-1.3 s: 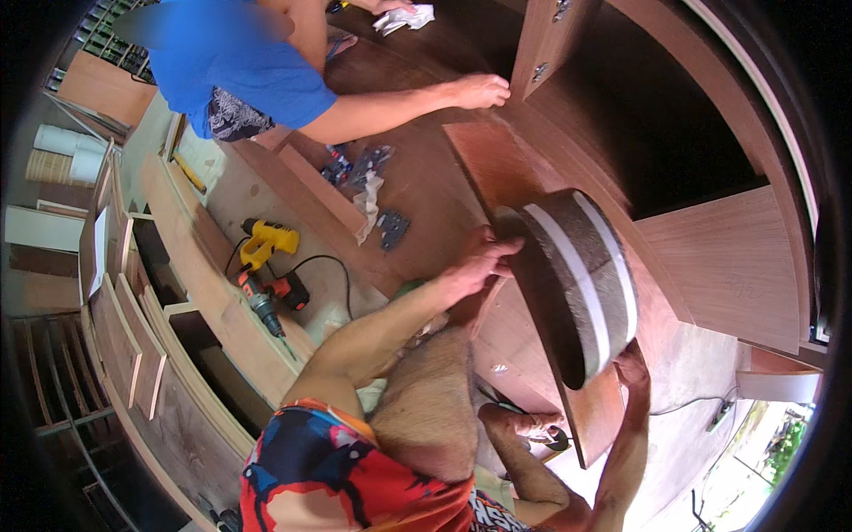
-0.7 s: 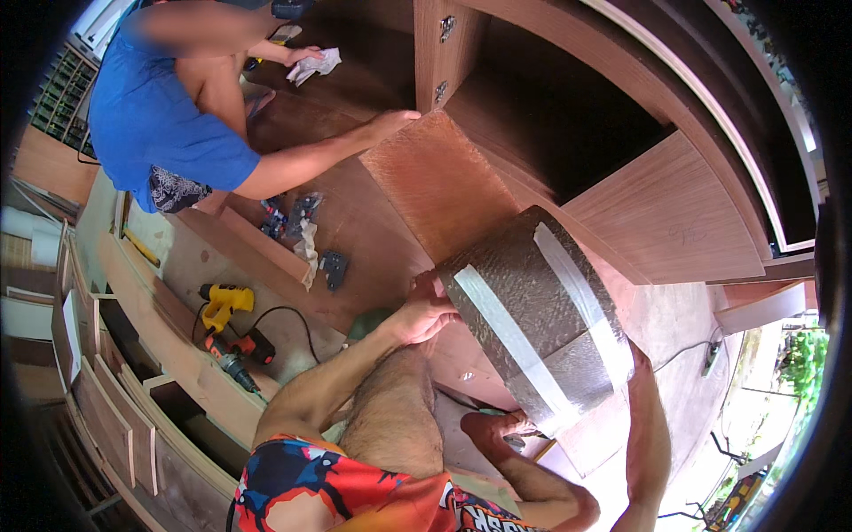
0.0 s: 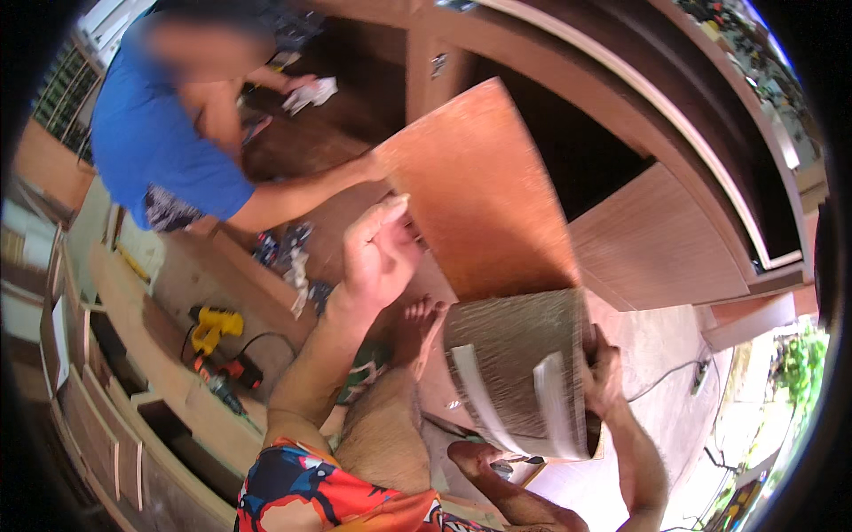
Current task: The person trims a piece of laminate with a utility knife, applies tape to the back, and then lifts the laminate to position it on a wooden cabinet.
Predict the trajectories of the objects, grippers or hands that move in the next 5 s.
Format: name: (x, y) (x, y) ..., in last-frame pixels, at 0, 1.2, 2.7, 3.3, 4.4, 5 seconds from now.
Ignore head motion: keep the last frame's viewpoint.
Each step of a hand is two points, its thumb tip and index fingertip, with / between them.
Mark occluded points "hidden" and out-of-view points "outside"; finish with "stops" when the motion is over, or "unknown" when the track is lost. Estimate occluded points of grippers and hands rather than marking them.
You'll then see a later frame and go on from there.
wooden board with taped laminate roll: (509, 279) (750, 445) (722, 456) (731, 470) (718, 477) (735, 500)
left hand: (386, 201)/(421, 187) (503, 314)/(507, 285) (660, 406)/(646, 373) (763, 418)/(766, 351) (767, 433)/(793, 378) (782, 434)/(796, 374)

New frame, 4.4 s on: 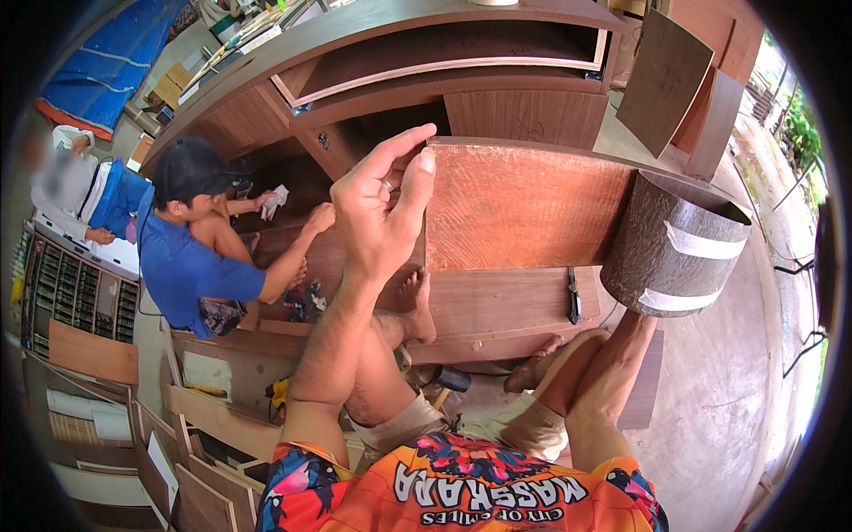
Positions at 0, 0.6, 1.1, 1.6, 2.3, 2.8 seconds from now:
left hand: (430, 157)/(429, 128) (428, 147)/(434, 124) (426, 140)/(429, 114) (428, 137)/(429, 112) (422, 145)/(420, 116) (427, 153)/(422, 116)

